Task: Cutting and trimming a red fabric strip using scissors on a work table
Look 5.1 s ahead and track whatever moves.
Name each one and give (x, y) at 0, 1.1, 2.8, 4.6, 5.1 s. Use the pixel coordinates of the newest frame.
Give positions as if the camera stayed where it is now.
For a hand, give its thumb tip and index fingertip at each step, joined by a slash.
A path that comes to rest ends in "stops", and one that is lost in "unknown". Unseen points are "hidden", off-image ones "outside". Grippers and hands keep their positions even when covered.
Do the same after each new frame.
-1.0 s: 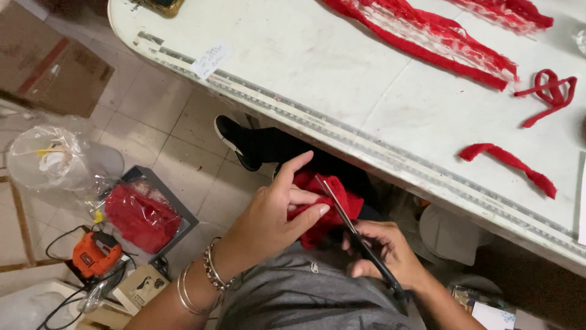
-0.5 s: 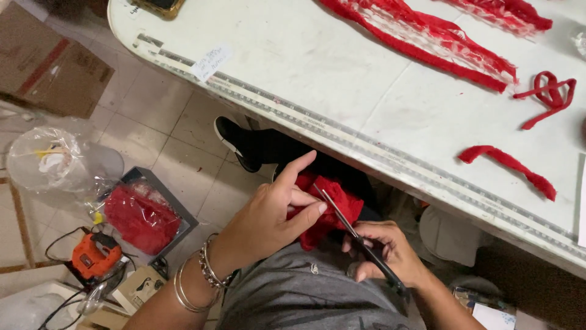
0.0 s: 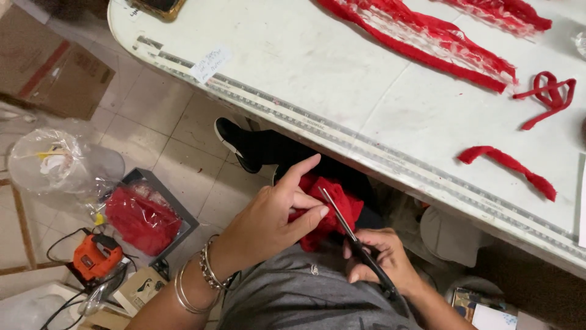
black-handled scissors: (358, 246) (380, 253) outside hidden hidden
long red fabric strip with bunched end: (328, 211) (320, 199) (332, 217) (220, 89) (246, 62)
left hand: (324, 211)/(320, 157) (331, 221)/(331, 174) (252, 214)/(266, 165) (127, 77)/(128, 78) (128, 26)/(127, 20)
right hand: (346, 277)/(348, 260) (350, 277)/(364, 259) outside unknown

